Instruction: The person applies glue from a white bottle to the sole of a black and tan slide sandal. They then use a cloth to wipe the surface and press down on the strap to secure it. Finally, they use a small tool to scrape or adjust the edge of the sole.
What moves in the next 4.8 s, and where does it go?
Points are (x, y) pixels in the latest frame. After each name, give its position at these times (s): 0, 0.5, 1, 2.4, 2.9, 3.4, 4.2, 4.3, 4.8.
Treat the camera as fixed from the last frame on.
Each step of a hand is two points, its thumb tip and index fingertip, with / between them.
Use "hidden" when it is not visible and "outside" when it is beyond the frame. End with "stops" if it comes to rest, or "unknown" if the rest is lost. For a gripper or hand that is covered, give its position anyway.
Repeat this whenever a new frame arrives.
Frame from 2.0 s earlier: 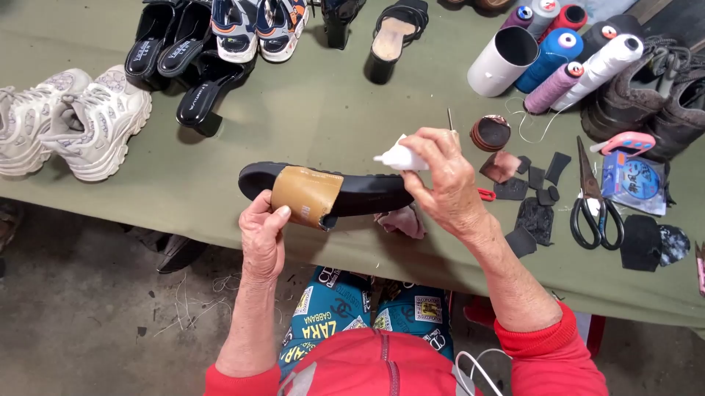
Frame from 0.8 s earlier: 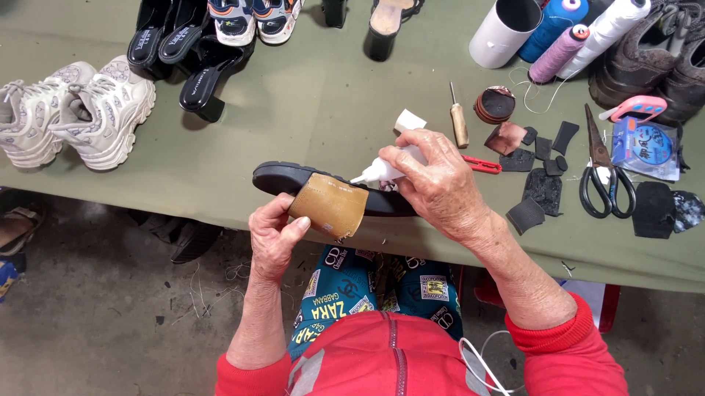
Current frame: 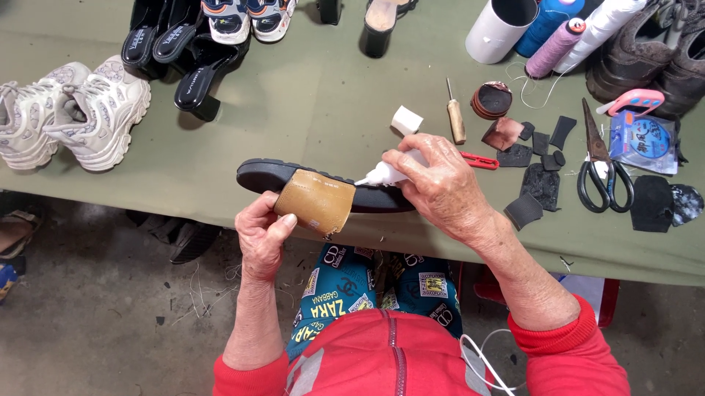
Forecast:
black and tan slide sandal: (325, 194) (324, 193) (321, 191) (316, 190) (314, 189) (334, 144) (378, 146) (381, 150) (387, 166)
small white glue bottle: (392, 169) (402, 171) (413, 173) (424, 171) (441, 172) (470, 147) (464, 128) (457, 131) (429, 129)
left hand: (292, 217)/(291, 214) (288, 215)/(289, 212) (286, 213)/(287, 210) (277, 210)/(278, 206) (273, 212)/(273, 206) (288, 159)/(289, 153) (340, 144)/(341, 142) (343, 148)/(343, 146) (354, 163)/(354, 162)
right hand: (401, 172)/(392, 158) (409, 175)/(403, 160) (421, 176)/(412, 162) (433, 176)/(425, 160) (445, 181)/(440, 163) (471, 155)/(470, 133) (465, 139)/(465, 113) (457, 141)/(457, 115) (434, 137)/(430, 114)

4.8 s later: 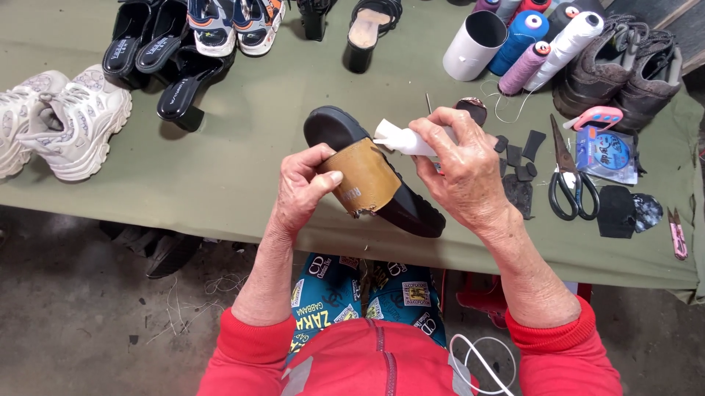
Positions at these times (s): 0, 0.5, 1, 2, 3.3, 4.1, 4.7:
black and tan slide sandal: (372, 176) (375, 183) (369, 190) (354, 148) (365, 195) (367, 209) (367, 213)
small white glue bottle: (412, 141) (404, 133) (392, 126) (427, 105) (406, 142) (399, 139) (402, 143)
left hand: (340, 174)/(341, 172) (348, 183)/(350, 179) (348, 185)/(349, 181) (334, 133)/(329, 135) (341, 186)/(341, 187) (351, 203)/(347, 206) (355, 205)/(351, 210)
right hand: (417, 149)/(413, 127) (411, 139)/(407, 118) (394, 136)/(390, 109) (428, 116)/(427, 85) (412, 152)/(408, 123) (401, 147)/(397, 124) (407, 152)/(400, 129)

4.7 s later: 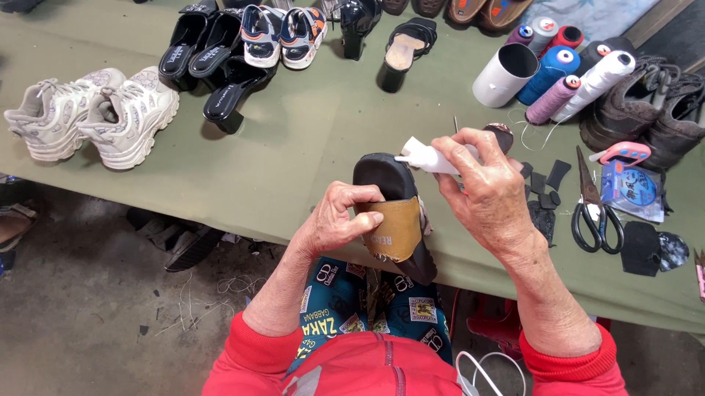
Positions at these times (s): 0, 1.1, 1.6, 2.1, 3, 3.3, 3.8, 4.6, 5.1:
black and tan slide sandal: (394, 223) (375, 191) (360, 179) (353, 176) (330, 163) (318, 158) (321, 162) (340, 158) (352, 159)
small white glue bottle: (434, 160) (436, 173) (427, 177) (427, 179) (438, 184) (449, 188) (447, 182) (451, 184) (455, 159)
left hand: (384, 214)/(379, 219) (327, 178)/(332, 173) (314, 171)/(318, 169) (306, 169)/(311, 163) (279, 158)/(282, 152) (264, 157)/(270, 150) (259, 157)/(262, 157) (273, 158)/(275, 158) (297, 183)/(306, 176)
right hand: (438, 168)/(434, 146) (441, 179)/(435, 158) (429, 184)/(425, 165) (431, 186)/(428, 168) (440, 192)/(438, 173) (448, 198)/(447, 175) (442, 191)/(442, 168) (442, 194)/(446, 170) (445, 169)/(456, 145)

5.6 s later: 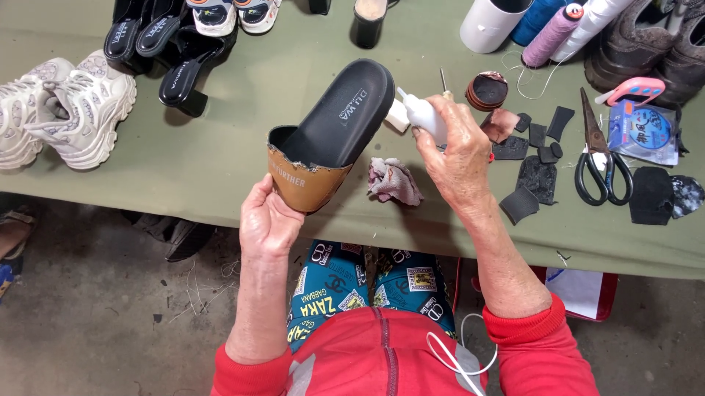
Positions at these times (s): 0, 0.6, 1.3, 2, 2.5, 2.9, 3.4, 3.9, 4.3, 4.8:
black and tan slide sandal: (326, 137) (320, 126) (240, 34) (282, 106) (301, 113) (301, 120) (309, 140) (313, 154) (336, 168) (347, 168)
small white glue bottle: (425, 118) (399, 136) (335, 213) (473, 55) (470, 62) stops
pinkish crumpled cloth: (393, 181) (393, 181) (393, 181) (393, 181) (393, 181) (385, 177) (380, 138) (357, 96) (418, 114) (387, 135)
left hand: (268, 174)/(276, 166) (266, 165)/(279, 152) (214, 50)/(214, 27) (230, 139)/(237, 123) (245, 146)/(252, 133) (255, 144)/(255, 128) (274, 154)/(281, 132) (301, 153)/(309, 131) (345, 118)/(354, 116) (352, 108)/(354, 113)
right hand: (417, 129)/(427, 102) (398, 149)/(401, 125) (336, 228)/(335, 198) (462, 64)/(482, 50) (464, 67)/(497, 39) (381, 172)/(380, 123) (390, 156)/(383, 131) (371, 108)/(355, 91) (410, 105)/(406, 75) (379, 135)/(378, 120)

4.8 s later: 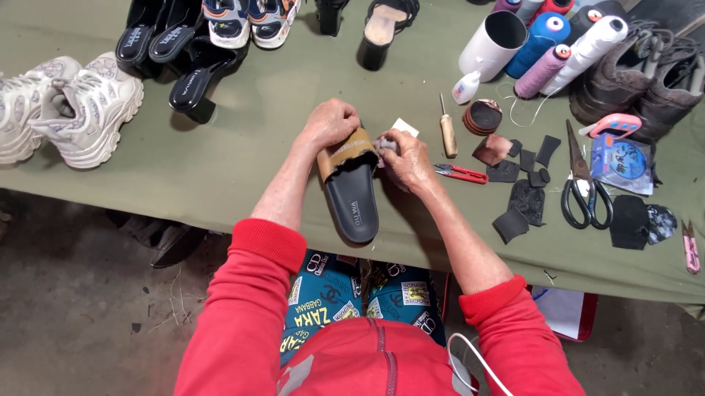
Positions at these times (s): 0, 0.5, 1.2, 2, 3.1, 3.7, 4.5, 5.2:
black and tan slide sandal: (349, 181) (350, 178) (349, 168) (361, 162) (373, 188) (371, 189) (368, 172) (366, 161)
pinkish crumpled cloth: (388, 152) (387, 125) (373, 136) (398, 106) (392, 149) (391, 145) (385, 148) (393, 152)
left hand: (356, 124)/(358, 129) (337, 116)/(336, 113) (349, 170)/(350, 164) (334, 159)/(367, 139) (414, 192)/(413, 202) (420, 206)/(415, 213) (375, 176)/(367, 186) (347, 157)/(374, 151)
right hand: (381, 152)/(380, 138) (384, 128)/(386, 104) (372, 141)/(368, 125) (403, 117)/(400, 92) (414, 146)/(389, 138) (402, 143)/(394, 150) (403, 157)/(385, 136) (403, 158)/(391, 138)

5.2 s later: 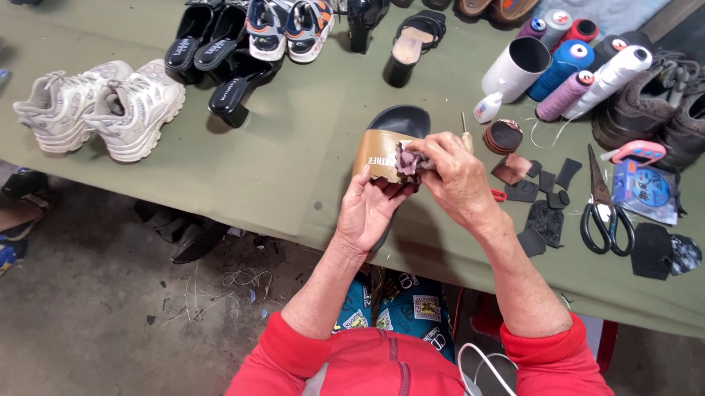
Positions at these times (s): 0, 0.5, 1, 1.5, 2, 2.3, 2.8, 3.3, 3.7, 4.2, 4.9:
black and tan slide sandal: (384, 167) (380, 165) (376, 160) (383, 163) (381, 166) (371, 166) (371, 170) (372, 180) (366, 183) (370, 209) (367, 212)
pinkish crumpled cloth: (411, 161) (417, 161) (427, 154) (435, 156) (439, 161) (443, 164) (455, 166) (451, 181) (441, 177) (410, 174) (411, 194)
left hand: (367, 162)/(393, 158) (357, 159)/(382, 159) (340, 153)/(364, 151) (356, 158)/(373, 161) (356, 157)/(375, 161) (352, 153)/(369, 153) (402, 173)/(404, 158) (364, 156)/(373, 133) (346, 154)/(363, 127) (352, 174)/(368, 150) (344, 170)/(361, 149)
right hand: (421, 168)/(410, 148) (428, 169)/(415, 148) (441, 164)/(429, 142) (443, 165)/(439, 143) (442, 170)/(437, 148) (443, 173)/(438, 150) (449, 172)/(448, 150) (446, 182)/(447, 161) (435, 180)/(433, 155) (423, 182)/(410, 163) (425, 202)/(409, 181)

